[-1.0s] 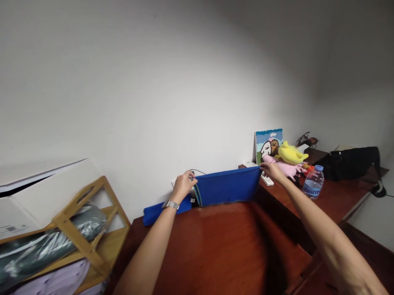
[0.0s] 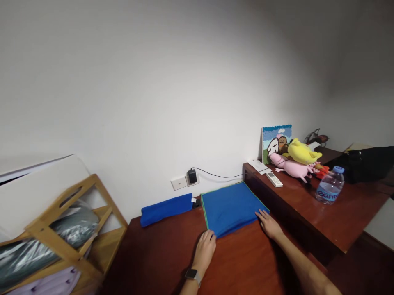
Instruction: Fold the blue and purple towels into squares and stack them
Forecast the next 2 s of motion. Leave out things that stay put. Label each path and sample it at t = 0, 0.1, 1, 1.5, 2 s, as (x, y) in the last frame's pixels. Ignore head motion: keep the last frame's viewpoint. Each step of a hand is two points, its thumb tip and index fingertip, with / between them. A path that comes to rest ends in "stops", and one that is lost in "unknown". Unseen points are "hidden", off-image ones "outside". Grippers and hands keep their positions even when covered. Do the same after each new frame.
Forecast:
left hand: (214, 240)/(220, 238) (216, 239)/(223, 234) (227, 246)/(234, 236) outside/(131, 284) outside/(135, 285)
right hand: (262, 221)/(254, 212) (264, 219)/(256, 210) (235, 217)/(231, 209) (223, 215)/(221, 208) unknown

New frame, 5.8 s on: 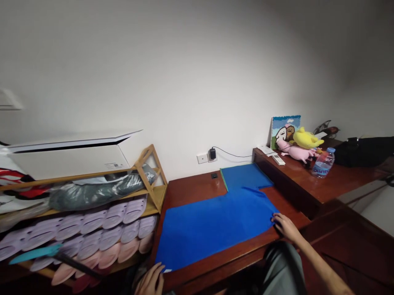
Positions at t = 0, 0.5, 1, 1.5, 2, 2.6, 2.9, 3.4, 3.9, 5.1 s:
royal blue towel with white tag: (215, 227) (214, 235) (220, 231) stops
right hand: (275, 223)/(272, 222) (276, 230)/(271, 223) (258, 211)/(256, 204) (233, 204)/(232, 197) (258, 198)/(258, 192) (209, 215)/(208, 206) (252, 199)/(253, 193) (257, 197)/(258, 191) (218, 211)/(218, 202) (207, 236)/(206, 223)

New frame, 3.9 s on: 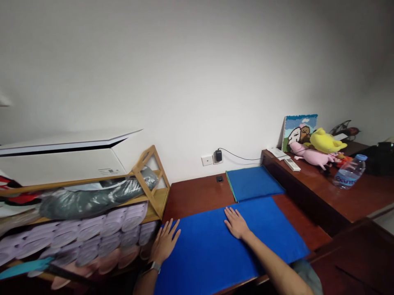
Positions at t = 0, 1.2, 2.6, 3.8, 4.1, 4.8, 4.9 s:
left hand: (178, 230)/(178, 220) (183, 270)/(183, 251) (175, 239)/(173, 227) (178, 229)/(177, 218) stops
right hand: (224, 220)/(224, 209) (213, 250)/(212, 234) (265, 208)/(267, 200) (269, 206)/(271, 198) (270, 205)/(271, 198) (254, 210)/(254, 201) (267, 207)/(268, 199)

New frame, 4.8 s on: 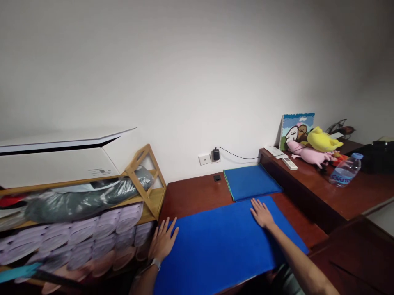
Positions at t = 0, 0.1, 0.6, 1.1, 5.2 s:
royal blue towel with white tag: (225, 245) (225, 245) (225, 245) (225, 245) (184, 271)
left hand: (177, 229)/(175, 218) (176, 229)/(175, 218) (177, 228)/(175, 218) (176, 228)/(175, 218) (138, 235)/(134, 237)
right hand: (252, 209)/(252, 200) (265, 206)/(266, 198) (256, 207)/(256, 201) (229, 217)/(229, 207) (225, 184)/(226, 181)

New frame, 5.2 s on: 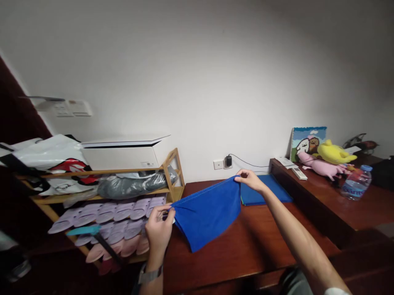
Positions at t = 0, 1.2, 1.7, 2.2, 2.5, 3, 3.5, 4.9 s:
royal blue towel with white tag: (207, 213) (239, 233) (216, 235) stops
left hand: (172, 207)/(168, 209) (190, 208)/(185, 209) (181, 231)/(179, 234) (178, 262)/(178, 267) (202, 247)/(203, 239) (208, 256)/(208, 240) (225, 225)/(227, 214) (210, 220)/(207, 212)
right hand: (234, 178)/(236, 178) (264, 183)/(261, 183) (228, 210)/(226, 207) (235, 231)/(233, 218) (234, 242)/(236, 228) (239, 228)/(239, 219) (234, 214)/(235, 204) (233, 215)/(235, 206)

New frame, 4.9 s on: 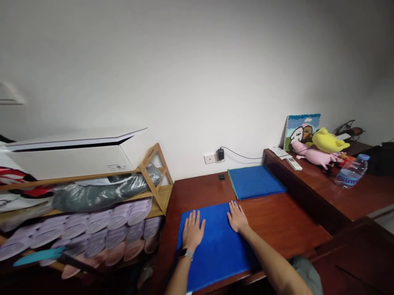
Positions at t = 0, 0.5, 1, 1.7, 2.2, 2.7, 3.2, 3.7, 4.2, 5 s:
left hand: (203, 220)/(199, 211) (193, 222)/(189, 213) (212, 229)/(210, 217) (203, 237)/(200, 223) (192, 254)/(186, 239) (204, 250)/(201, 233) (198, 257)/(193, 240) (190, 262)/(183, 246) (235, 234)/(233, 221) (185, 245)/(182, 233)
right hand: (228, 212)/(229, 202) (228, 213)/(231, 204) (229, 213)/(231, 203) (231, 233)/(233, 220) (231, 231)/(233, 218) (236, 246)/(237, 230) (235, 245)/(237, 230) (232, 231)/(233, 218) (232, 233)/(231, 219) (231, 223)/(232, 212)

